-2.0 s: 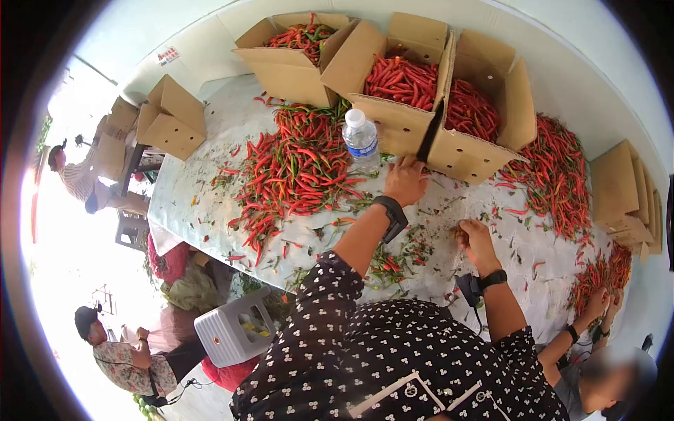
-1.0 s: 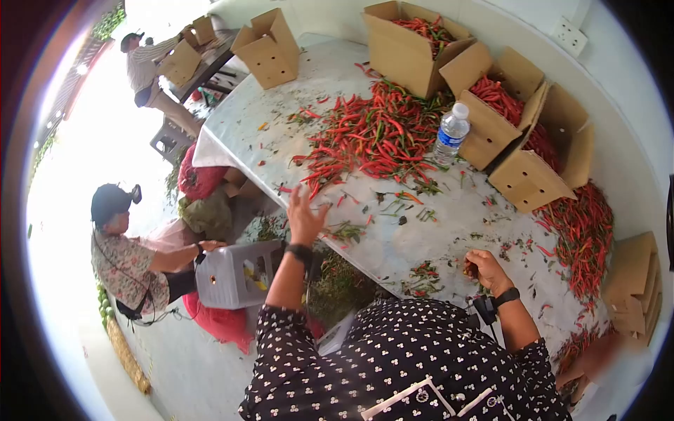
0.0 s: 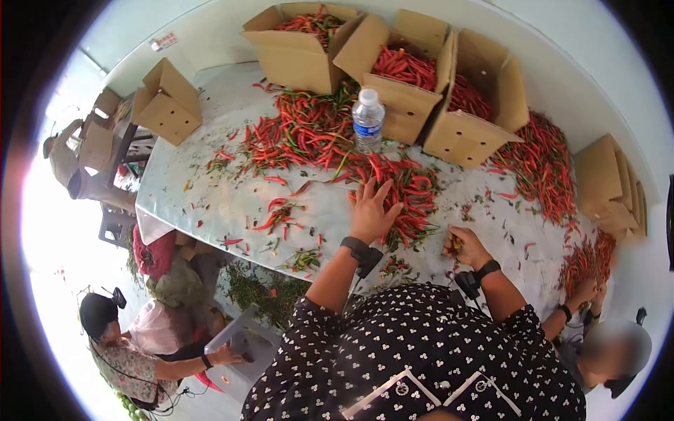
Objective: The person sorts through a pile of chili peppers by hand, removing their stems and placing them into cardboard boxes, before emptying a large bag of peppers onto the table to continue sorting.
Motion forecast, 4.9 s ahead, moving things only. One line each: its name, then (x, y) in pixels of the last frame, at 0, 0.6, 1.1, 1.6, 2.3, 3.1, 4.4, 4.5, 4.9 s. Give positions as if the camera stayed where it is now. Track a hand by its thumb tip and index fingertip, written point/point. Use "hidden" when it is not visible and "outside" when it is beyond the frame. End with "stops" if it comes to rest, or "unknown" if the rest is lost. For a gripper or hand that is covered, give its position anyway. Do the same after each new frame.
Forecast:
handful of blemished chili peppers: (454, 245) (450, 249) (450, 261) (432, 267) (436, 268) (442, 269) stops
small heap of red chili peppers: (400, 193) (401, 199) (401, 199) (401, 199) (401, 199) (406, 197) (421, 203) stops
left hand: (397, 206)/(386, 182) (334, 214)/(321, 195) (395, 254)/(400, 240) (367, 269)/(369, 261) (393, 288)/(396, 276) (429, 232)/(430, 209) (334, 179)/(335, 176) (337, 172)/(340, 171) (370, 200)/(360, 198)
right hand: (451, 226)/(451, 239) (447, 232)/(442, 235) (446, 250)/(441, 249) (425, 256)/(420, 257) (429, 257)/(425, 260) (433, 258)/(427, 260) stops

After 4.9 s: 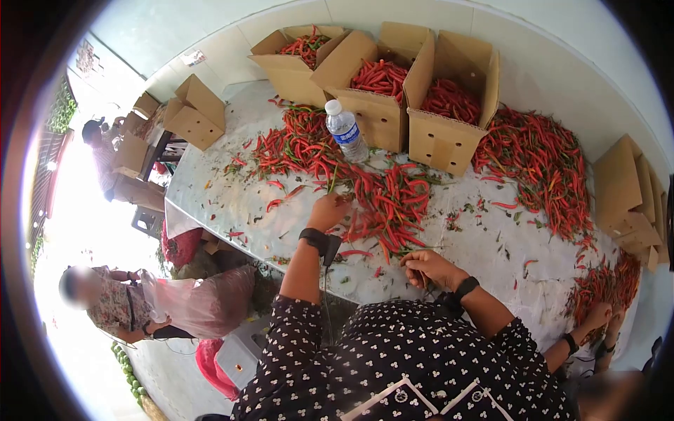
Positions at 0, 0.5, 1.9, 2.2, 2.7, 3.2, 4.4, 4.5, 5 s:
handful of blemished chili peppers: (418, 277) (418, 277) (417, 276) (432, 265) (423, 243) (416, 251) (423, 270) (422, 266) (387, 235)
left hand: (349, 204)/(342, 202) (340, 210)/(338, 205) (336, 147)/(338, 133) (371, 188)/(378, 173) (418, 234)/(421, 211) (398, 245)/(409, 234) (385, 217)/(389, 209) (381, 216)/(381, 207) (374, 223)/(378, 226)
right hand: (408, 263)/(403, 266) (408, 264)/(402, 266) (408, 264)/(401, 266) (426, 247)/(419, 255) (431, 217)/(419, 224) (408, 259)/(417, 253) (422, 260)/(419, 260) (418, 256)/(416, 255) (373, 239)/(373, 234)

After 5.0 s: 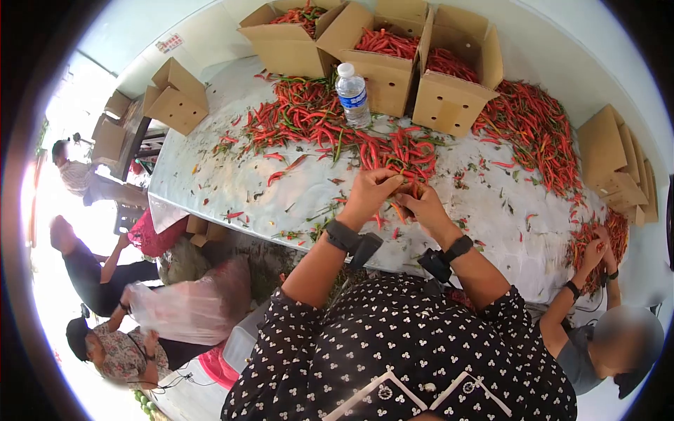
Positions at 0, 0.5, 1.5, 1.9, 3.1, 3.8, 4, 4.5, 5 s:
handful of blemished chili peppers: (409, 193) (423, 202) hidden hidden hidden hidden hidden hidden hidden
handful of red chili peppers: hidden hidden hidden (434, 228) (433, 239) (410, 207) (415, 205) (427, 200) (437, 218)
left hand: (401, 179)/(403, 182) (406, 208)/(400, 208) (360, 190)/(356, 186) (425, 232)/(419, 222) (396, 217)/(394, 207) (396, 202)/(394, 201) (400, 203)/(398, 204) (413, 190)/(416, 198) (435, 212)/(430, 208)
right hand: (396, 197)/(394, 193) (412, 197)/(413, 202) (477, 318)/(482, 315) (444, 215)/(432, 224) (428, 232)/(424, 233) (407, 201)/(405, 199) (407, 204)/(403, 201) (425, 206)/(423, 207) (430, 225)/(428, 226)

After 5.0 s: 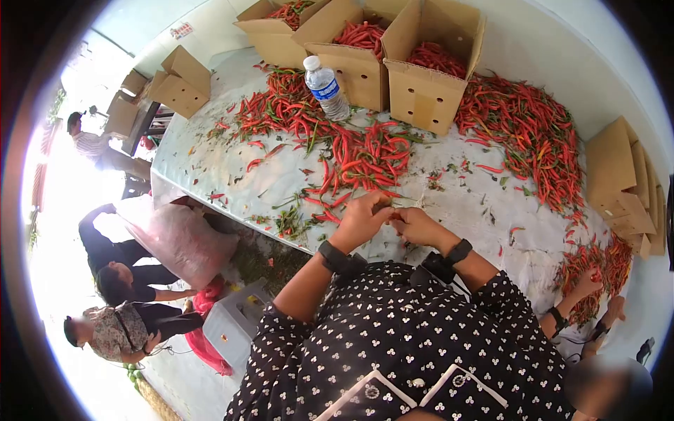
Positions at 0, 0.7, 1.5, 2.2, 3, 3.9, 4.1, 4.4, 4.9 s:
handful of red chili peppers: (396, 218) (420, 207) (405, 207) (413, 204) (418, 200) (403, 187) (404, 190) (421, 182) (419, 181)
small heap of red chili peppers: (365, 161) (365, 161) (365, 161) (359, 158) (348, 162) stops
left hand: (389, 210)/(386, 205) (378, 196)/(379, 187) (392, 207)/(385, 209) (390, 162)/(385, 149) (378, 177)/(372, 167) (382, 179)/(387, 173) (382, 178)/(385, 184) (366, 170)/(374, 177) (396, 194)/(397, 194)
right hand: (390, 224)/(390, 225) (413, 208)/(413, 208) (395, 211)/(398, 209) (413, 195)/(409, 199) (411, 186)/(410, 192) (392, 195)/(390, 190) (391, 200)/(387, 194) (413, 179)/(408, 174) (411, 176)/(407, 174)

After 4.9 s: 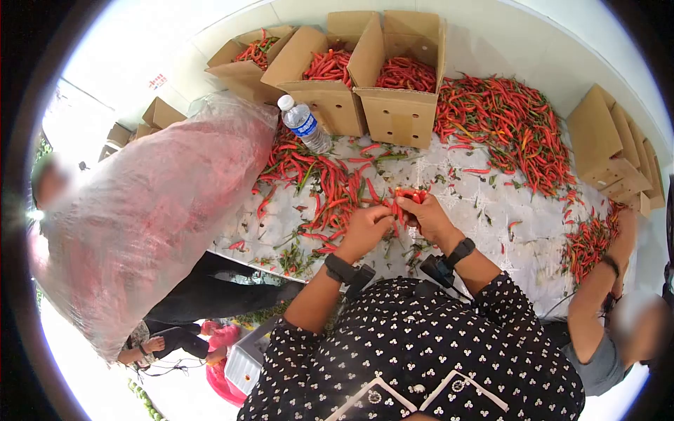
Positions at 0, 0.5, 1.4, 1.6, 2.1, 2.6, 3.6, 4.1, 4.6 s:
handful of red chili peppers: (409, 200) (429, 213) (413, 200) (410, 207) (423, 215) (454, 215) (427, 219) stops
left hand: (389, 217)/(390, 217) (395, 201)/(395, 197) (385, 199)/(391, 194) (388, 214)/(394, 202) (398, 210)/(399, 217) (404, 192)/(395, 187) (290, 146)/(290, 146) (273, 115)/(261, 106) (260, 147)/(247, 131)
right hand: (400, 197)/(396, 195) (428, 199)/(424, 201) (399, 197)/(398, 199) (396, 208)/(395, 207) (411, 221)/(410, 218) (448, 212)/(446, 209) (418, 214)/(419, 214) stops

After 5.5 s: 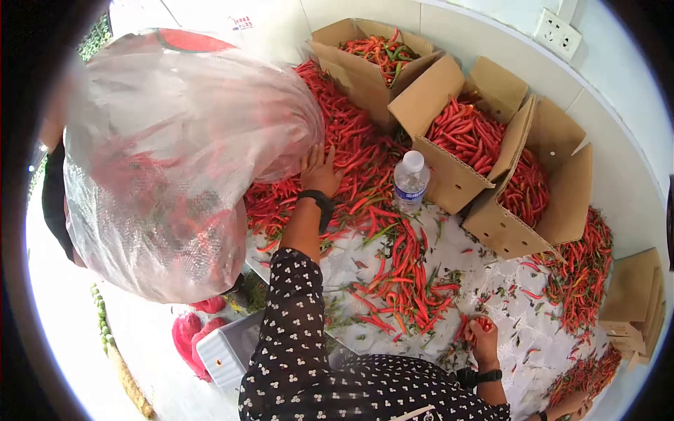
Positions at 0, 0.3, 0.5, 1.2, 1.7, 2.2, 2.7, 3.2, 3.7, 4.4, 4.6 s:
large translucent plastic bag of chilies: (179, 166) (179, 166) (179, 166) (177, 166) (175, 165) (137, 205) (140, 223) stops

